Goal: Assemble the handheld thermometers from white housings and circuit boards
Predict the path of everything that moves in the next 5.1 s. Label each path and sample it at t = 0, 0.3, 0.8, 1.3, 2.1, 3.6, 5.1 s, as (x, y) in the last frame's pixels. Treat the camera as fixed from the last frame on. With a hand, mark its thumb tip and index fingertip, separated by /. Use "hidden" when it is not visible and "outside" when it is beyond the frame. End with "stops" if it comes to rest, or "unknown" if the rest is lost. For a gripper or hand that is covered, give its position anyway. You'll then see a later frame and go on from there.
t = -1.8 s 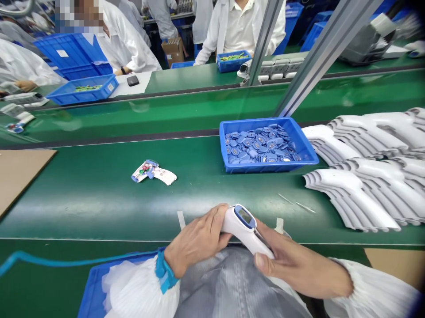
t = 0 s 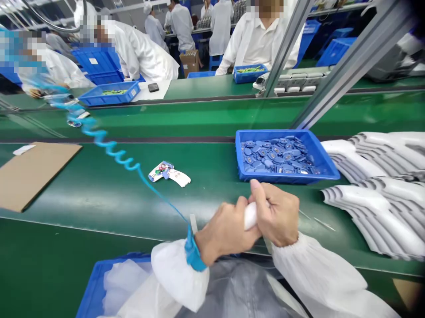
thermometer half with circuit board: (255, 213) (238, 208) (223, 192) (233, 193) (237, 212) (284, 108) (284, 108)
white housing cover: (251, 217) (236, 213) (225, 198) (233, 199) (241, 217) (284, 108) (284, 108)
thermometer half with circuit board: (169, 173) (169, 173) (169, 173) (169, 173) (169, 173) (169, 173) (252, 204)
small blue end cap: hidden hidden (248, 149) (251, 189) hidden hidden hidden
left hand: (262, 223)/(250, 212) (239, 220)/(229, 217) (222, 200)/(221, 193) (242, 203)/(237, 199) (227, 191)/(223, 211) (169, 137)/(157, 138) (254, 200)/(249, 200)
right hand: (252, 181)/(251, 203) (253, 167)/(251, 182) (248, 153)/(247, 156) (254, 189)/(242, 185) (244, 220)/(244, 222) (226, 199)/(226, 195) unknown

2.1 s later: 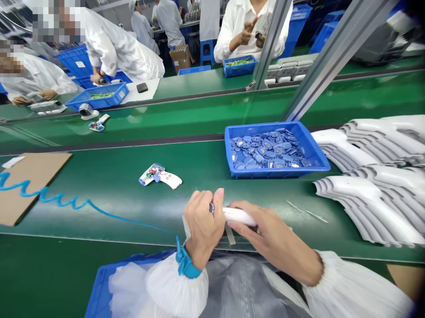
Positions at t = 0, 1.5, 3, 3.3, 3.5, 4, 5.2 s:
thermometer half with circuit board: (230, 211) (271, 101) stops
white housing cover: (234, 216) (271, 101) stops
thermometer half with circuit board: (160, 176) (160, 176) (242, 203) (234, 204) (239, 197) (244, 206) (252, 212)
white housing cover: hidden hidden hidden (281, 214) (249, 212) (241, 215) (247, 219)
left hand: (215, 192)/(212, 213) (156, 139)/(144, 141) (241, 200)/(239, 199) (231, 189)/(242, 197) (240, 207)/(242, 197) (255, 226)/(247, 209) (254, 222)/(246, 214)
right hand: (233, 221)/(233, 223) (214, 200)/(216, 195) unknown

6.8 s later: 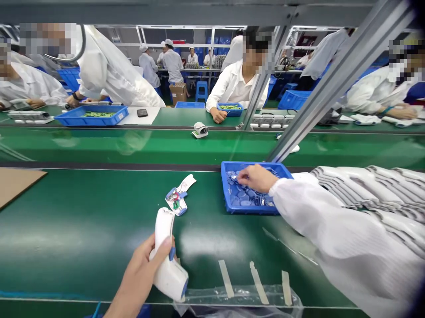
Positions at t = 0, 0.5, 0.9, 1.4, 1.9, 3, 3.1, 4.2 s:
thermometer half with circuit board: (170, 256) (214, 251) (234, 243) (242, 250) (248, 252) (238, 262) (238, 261) (251, 149)
white housing cover: (166, 256) (213, 249) (237, 247) (245, 255) (249, 257) (241, 270) (241, 269) (251, 149)
small blue end cap: (235, 178) (236, 190) (248, 238) (254, 240) hidden hidden hidden hidden
left hand: (175, 237)/(174, 244) (219, 234)/(217, 231) (238, 243)/(238, 238) (247, 253)/(246, 248) (243, 256)/(243, 247) (218, 209)/(218, 235) (220, 210)/(218, 236) (184, 205)/(178, 200)
right hand: (237, 179)/(236, 182) (239, 187)/(234, 193) (250, 241)/(238, 233) (253, 248)/(249, 237) (256, 250)/(245, 239) (228, 266)/(227, 272) (228, 265)/(227, 271) (234, 237)/(228, 230)

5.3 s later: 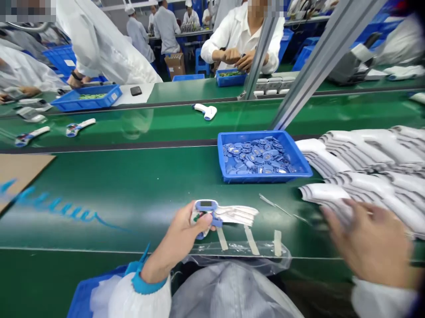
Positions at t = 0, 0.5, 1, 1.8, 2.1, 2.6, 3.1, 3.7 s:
thermometer half with circuit board: (219, 215) (224, 215) (229, 212) (221, 214) (199, 204) (193, 204) (213, 188) (216, 189)
white housing cover: hidden (265, 222) (226, 220) (218, 219) (200, 209) (192, 204) (214, 195) (217, 195)
small blue end cap: hidden hidden hidden hidden hidden (234, 156) (229, 187) (228, 188)
left hand: (214, 213)/(213, 212) (221, 198)/(230, 210) (239, 226)/(230, 212) (229, 224)/(221, 226) (191, 211)/(190, 195) (200, 194)/(196, 196) (220, 200)/(215, 195) (223, 200)/(220, 197)

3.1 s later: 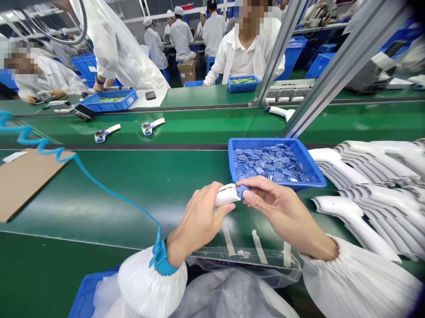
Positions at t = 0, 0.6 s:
right hand: (243, 192)/(237, 187) (240, 196)/(228, 183)

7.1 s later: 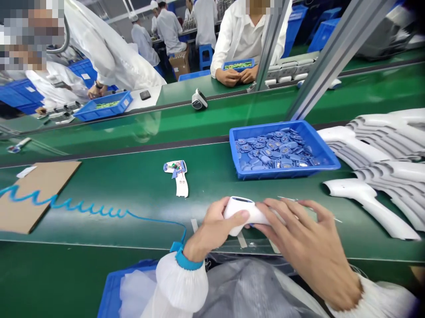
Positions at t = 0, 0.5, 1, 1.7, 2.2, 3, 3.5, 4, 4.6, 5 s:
thermometer half with circuit board: (244, 203) (250, 208) (255, 213) (236, 208) (224, 200) (218, 198) (231, 187) (237, 193) (239, 224) (228, 217)
white housing cover: (251, 214) (247, 216) (250, 220) (237, 215) (222, 200) (216, 199) (231, 194) (237, 197) (240, 220) (233, 224)
small blue end cap: hidden hidden hidden hidden hidden (249, 143) (247, 180) hidden hidden hidden
left hand: (250, 212)/(246, 209) (262, 226)/(250, 214) (267, 227)/(260, 214) (228, 219)/(226, 209) (232, 195)/(222, 203) (226, 194)/(219, 201) (238, 196)/(237, 189) (242, 201)/(241, 201) (233, 203)/(228, 208) (219, 179)/(219, 200)
right hand: (259, 221)/(258, 207) (254, 210)/(252, 206) (248, 181)/(257, 206) (245, 150)/(243, 147) (255, 148)/(249, 143) (246, 148)/(247, 146) (244, 180)/(237, 175) (246, 195)/(239, 189) (243, 215)/(240, 231) (229, 224)/(233, 229)

